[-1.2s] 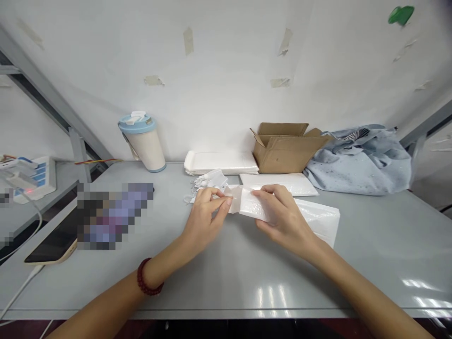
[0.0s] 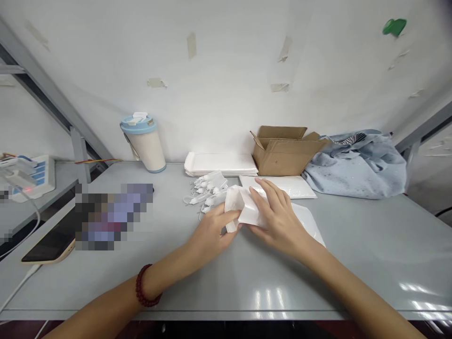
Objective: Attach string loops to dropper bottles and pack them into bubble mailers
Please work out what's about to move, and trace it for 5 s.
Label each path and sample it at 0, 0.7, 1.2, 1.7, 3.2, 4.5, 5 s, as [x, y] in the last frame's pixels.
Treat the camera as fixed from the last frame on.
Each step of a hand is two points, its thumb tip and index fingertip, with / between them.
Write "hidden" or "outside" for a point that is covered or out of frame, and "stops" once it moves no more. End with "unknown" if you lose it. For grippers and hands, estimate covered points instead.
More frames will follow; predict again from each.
white bubble mailer: [277, 217] [283, 214] [282, 216] [303, 219] [285, 185] [291, 179] [291, 179]
white bubble mailer: [221, 162] [221, 162] [221, 162] [221, 162] [225, 162] [257, 200] [272, 214]
left hand: [239, 223]/[246, 223] [235, 215]/[233, 188] [232, 217]/[246, 201] [242, 223]/[229, 235] [231, 168]/[227, 169] [226, 196]/[229, 188] [238, 209]/[228, 220]
right hand: [250, 219]/[247, 190] [260, 214]/[247, 201] [260, 215]/[247, 215] [253, 210]/[258, 206] [261, 197]/[263, 181] [247, 222]/[247, 189] [251, 229]/[244, 196]

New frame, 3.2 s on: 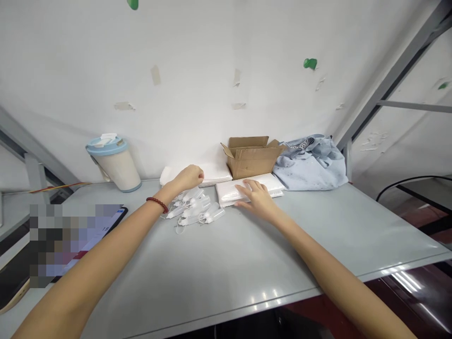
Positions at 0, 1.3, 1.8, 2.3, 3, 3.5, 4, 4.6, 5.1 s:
white bubble mailer: [201, 173] [227, 206] [238, 215] [257, 198] [257, 205] [253, 211] [259, 203] [256, 206] [255, 206]
clear dropper bottle with string loop: hidden hidden hidden [215, 215] [209, 204] [212, 204] hidden hidden hidden
left hand: [207, 179]/[205, 179] [200, 206]/[203, 198] [211, 216]/[203, 228] [205, 222]/[207, 220] [194, 201]/[192, 208] [202, 207]/[208, 204] [200, 206]/[199, 213] [196, 200]/[196, 207] [189, 196]/[193, 199]
right hand: [237, 202]/[237, 187] [223, 227]/[219, 197] [227, 233]/[215, 204] [247, 198]/[239, 182] [244, 206]/[234, 188] [239, 213]/[228, 194] [243, 203]/[235, 186] [241, 207]/[231, 189] [242, 207]/[231, 188]

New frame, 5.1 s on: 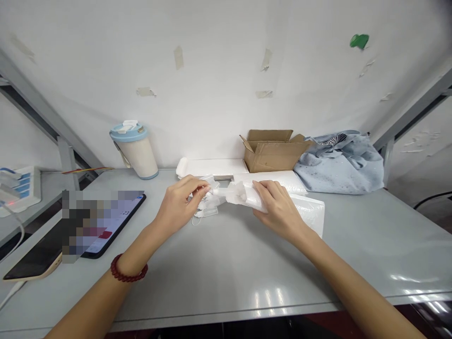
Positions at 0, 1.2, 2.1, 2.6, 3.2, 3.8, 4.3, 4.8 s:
white bubble mailer: [278, 205] [275, 208] [274, 213] [275, 208] [276, 211] [272, 216] [268, 201] [294, 216]
clear dropper bottle with string loop: hidden hidden hidden [208, 209] [214, 197] hidden hidden hidden
left hand: [207, 188]/[211, 192] [216, 195]/[221, 196] [221, 207]/[231, 214] [201, 212]/[197, 218] [201, 194]/[202, 201] [229, 216]/[233, 227] [210, 200]/[223, 194] [218, 208]/[227, 199]
right hand: [260, 204]/[250, 183] [257, 208]/[247, 188] [254, 212]/[241, 193] [258, 208]/[247, 188] [255, 212]/[244, 193] [249, 216]/[236, 197] [259, 208]/[256, 184] [302, 233]/[298, 185]

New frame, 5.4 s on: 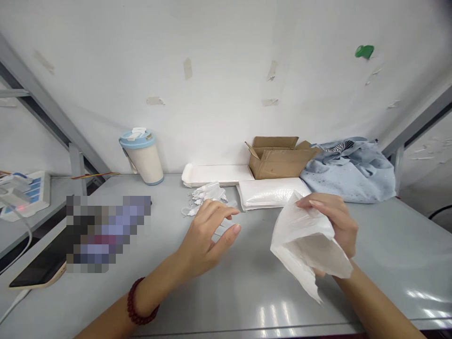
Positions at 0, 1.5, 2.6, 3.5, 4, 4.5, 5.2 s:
white bubble mailer: [308, 240] [289, 230] [274, 183] [276, 184] [281, 180] stops
white bubble mailer: [218, 173] [218, 173] [218, 173] [221, 169] [237, 201] [260, 214] [302, 224]
left hand: [235, 226]/[242, 216] [241, 227]/[235, 242] [226, 173]/[226, 176] [217, 157]/[218, 161] [228, 211]/[231, 212] [223, 215]/[225, 218] [218, 215]/[218, 220]
right hand: [318, 270]/[312, 203] [253, 221]/[253, 212] [287, 193]/[277, 189] [273, 202]/[271, 184] [261, 210]/[253, 214] [247, 232]/[242, 208] [265, 224]/[254, 202]

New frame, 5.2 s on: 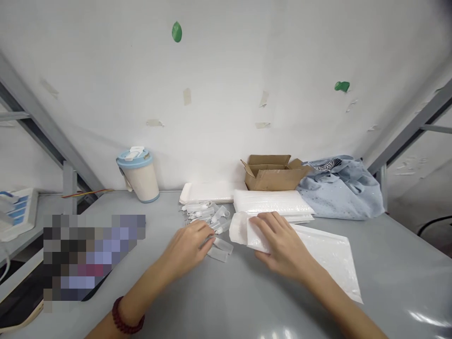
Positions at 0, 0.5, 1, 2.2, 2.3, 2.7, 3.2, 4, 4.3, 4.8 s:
white bubble mailer: [297, 249] [296, 248] [287, 258] [285, 257] [285, 258] [282, 256] [279, 263] [270, 244] [270, 250] [280, 257]
clear dropper bottle with string loop: [217, 254] [217, 263] [227, 248] hidden hidden hidden hidden hidden hidden hidden
clear dropper bottle with string loop: [222, 245] [222, 245] hidden [226, 243] [226, 245] [231, 251] hidden hidden hidden hidden
clear dropper bottle with string loop: hidden hidden hidden hidden hidden hidden hidden [207, 216] [216, 227] [229, 247]
left hand: [214, 236]/[213, 242] [212, 266]/[215, 264] [228, 247]/[238, 242] [225, 249]/[228, 240] [225, 249]/[226, 242] [227, 249]/[236, 252] [228, 255]/[232, 279] [200, 212]/[201, 219] [212, 227]/[215, 233] [218, 242]/[222, 248]
right hand: [261, 246]/[250, 223] [263, 248]/[249, 230] [252, 263]/[235, 240] [251, 261]/[234, 237] [250, 261]/[234, 236] [250, 259]/[235, 236] [245, 268]/[227, 245] [259, 247]/[249, 221] [252, 252]/[239, 225] [244, 265]/[235, 231]

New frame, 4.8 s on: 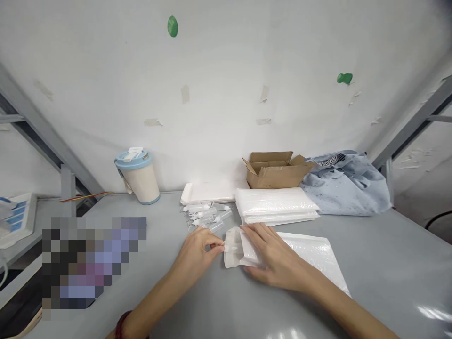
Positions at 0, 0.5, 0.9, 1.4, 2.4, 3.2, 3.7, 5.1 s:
white bubble mailer: [288, 257] [288, 261] [287, 261] [282, 262] [284, 264] [278, 253] [272, 253] [289, 245]
clear dropper bottle with string loop: [234, 248] [236, 257] hidden hidden hidden hidden hidden hidden
left hand: [222, 243]/[227, 250] [230, 257]/[231, 263] [234, 269]/[235, 290] [235, 278]/[228, 286] [232, 274]/[234, 290] [230, 240]/[218, 258] [229, 234]/[225, 259] [264, 259]/[257, 261]
right hand: [250, 267]/[239, 231] [249, 281]/[235, 244] [249, 284]/[233, 248] [250, 285]/[230, 247] [249, 293]/[227, 251] [258, 264]/[240, 229] [255, 263]/[234, 243] [253, 234]/[253, 236]

